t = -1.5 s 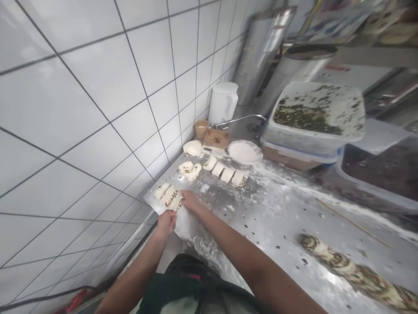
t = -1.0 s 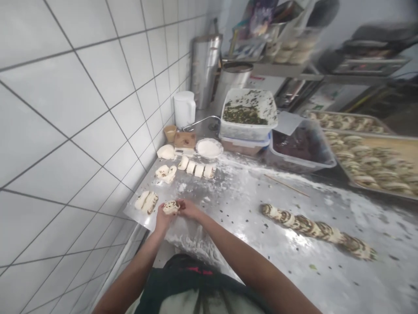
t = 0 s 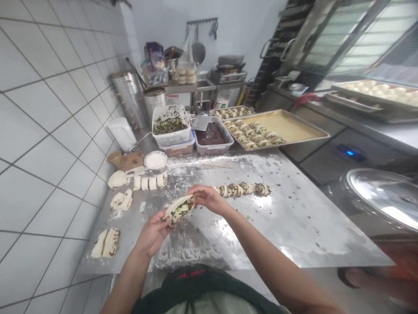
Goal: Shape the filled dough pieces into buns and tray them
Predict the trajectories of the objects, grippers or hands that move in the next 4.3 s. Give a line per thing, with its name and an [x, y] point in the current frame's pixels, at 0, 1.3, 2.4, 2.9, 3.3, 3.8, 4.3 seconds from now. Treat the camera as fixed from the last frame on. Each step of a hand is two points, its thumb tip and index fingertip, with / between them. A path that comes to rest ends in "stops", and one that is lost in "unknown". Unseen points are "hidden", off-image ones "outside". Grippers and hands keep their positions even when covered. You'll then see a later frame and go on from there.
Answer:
herb-filled dough piece: [179, 209] [195, 199] [204, 193] stops
large pale filled dough piece: [111, 242] [111, 242] [111, 242] [111, 242] [130, 232] [160, 217] [180, 202]
left hand: [174, 217]/[176, 209] [198, 204]/[190, 191] [202, 197]/[203, 184] [134, 225]/[127, 225] unknown
right hand: [192, 200]/[188, 195] [198, 203]/[197, 202] [211, 200]/[206, 189] [190, 200]/[188, 195] [152, 222]/[148, 220] [163, 212]/[158, 206] [189, 194]/[185, 189]

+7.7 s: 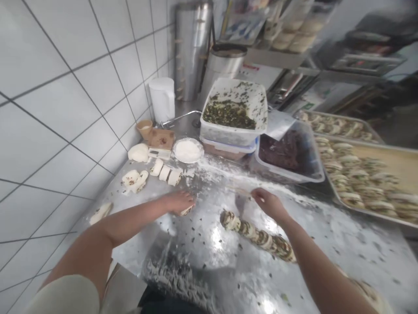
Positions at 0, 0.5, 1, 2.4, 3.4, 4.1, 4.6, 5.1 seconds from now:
herb-filled dough piece: [174, 177] [174, 177] [174, 177] [173, 183] [174, 190] stops
herb-filled dough piece: [165, 173] [165, 173] [165, 173] [165, 173] [165, 173] [164, 173] [151, 219] [156, 226]
thin wooden stick: [247, 194] [182, 212] [183, 213] [165, 213] [175, 188] [162, 204] [129, 207] [149, 231]
left hand: [183, 215]/[195, 204] [172, 218]/[174, 218] [172, 221]/[172, 222] [157, 222]/[159, 227] [165, 196]/[163, 196] [154, 211]/[155, 215] [118, 231]/[122, 232] [137, 238]/[137, 240]
right hand: [255, 198]/[251, 197] [193, 205]/[189, 208] [199, 205]/[197, 206] [172, 183]/[174, 178] [188, 183]/[187, 182] [164, 170]/[166, 167] [149, 214]/[155, 209] [167, 218]/[164, 218]

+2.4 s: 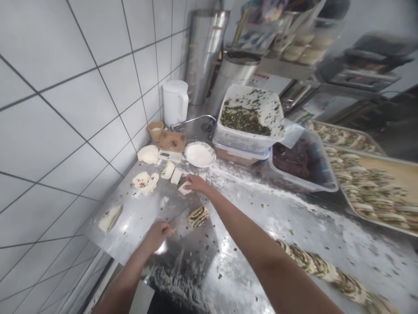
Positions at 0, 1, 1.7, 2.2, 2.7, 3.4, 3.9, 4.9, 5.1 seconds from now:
herb-filled dough piece: [176, 176] [176, 176] [176, 177] [163, 225] [168, 233] stops
thin wooden stick: [179, 219] [186, 193] [175, 209] [142, 212] [164, 238] [163, 235] [165, 234] [160, 224] [143, 215]
left hand: [170, 229]/[173, 234] [176, 201]/[175, 201] [166, 216]/[167, 220] [131, 238]/[134, 238] [150, 246]/[150, 248] [146, 241]/[147, 243] [149, 240]/[148, 242] [146, 245]/[144, 253] [138, 234]/[140, 242]
right hand: [185, 188]/[186, 182] [200, 188]/[198, 187] [176, 174]/[178, 171] [163, 220]/[169, 214] [183, 225]/[179, 225] [179, 224]/[180, 227] [180, 221]/[180, 224] [166, 169]/[167, 164] [163, 177]/[165, 168]

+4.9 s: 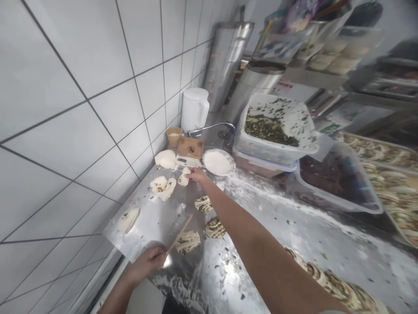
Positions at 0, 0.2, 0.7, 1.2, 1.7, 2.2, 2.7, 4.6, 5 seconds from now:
herb-filled dough piece: [215, 228] [215, 228] [215, 228] [215, 228] [215, 228] [215, 228] [215, 228] [223, 232] [228, 233]
pale filled dough piece: [184, 176] [182, 179] [215, 230] [246, 298] [246, 304] [248, 301] stops
thin wooden stick: [180, 233] [164, 222] [181, 209] [205, 249] [232, 295] [242, 304] [235, 287] [266, 204] [257, 202]
left hand: [166, 254]/[163, 263] [159, 242]/[160, 250] [197, 235]/[199, 232] unknown
right hand: [185, 175]/[185, 170] [182, 184]/[183, 174] [224, 240]/[227, 223] outside/[265, 310] outside outside [278, 309]/[275, 307] [285, 226]/[281, 219] [230, 226]/[231, 225]

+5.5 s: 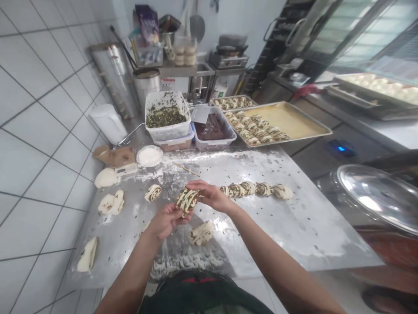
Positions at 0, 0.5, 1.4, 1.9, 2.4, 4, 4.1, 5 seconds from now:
herb-filled dough piece: [187, 201] [217, 206] [241, 219] stops
herb-filled dough piece: [145, 232] [145, 232] [145, 232] [153, 229] [202, 227] [216, 215] [214, 213] [229, 223]
left hand: [185, 210]/[188, 207] [219, 213]/[218, 215] [175, 228]/[172, 221] [157, 233]/[148, 230] [207, 244]/[198, 225] [229, 224]/[224, 224] [228, 222]/[224, 224] [239, 232]/[233, 216]
right hand: [197, 197]/[189, 187] [233, 220]/[225, 225] [244, 224]/[251, 230] [223, 221]/[221, 215] [221, 233]/[206, 215] unknown

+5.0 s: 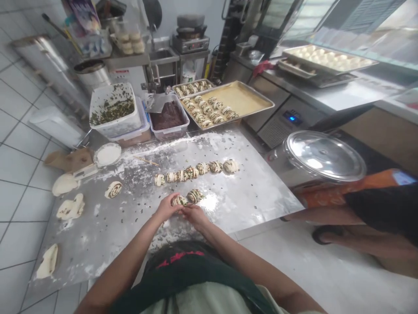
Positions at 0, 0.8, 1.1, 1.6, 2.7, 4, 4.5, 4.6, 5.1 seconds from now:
herb-filled dough piece: [195, 195] [195, 195] [195, 195] [195, 195] [195, 195] [211, 193] stops
herb-filled dough piece: [114, 189] [116, 187] [124, 184] [156, 201] [159, 189] [183, 200] stops
herb-filled dough piece: [180, 201] [190, 197] stops
left hand: [182, 206]/[179, 193] [112, 185]/[108, 187] [124, 185]/[118, 180] [146, 201]/[152, 197] [152, 196]/[151, 192] [207, 198]/[210, 187] [140, 227]/[137, 222] [137, 233]/[133, 227] [132, 221]/[122, 215]

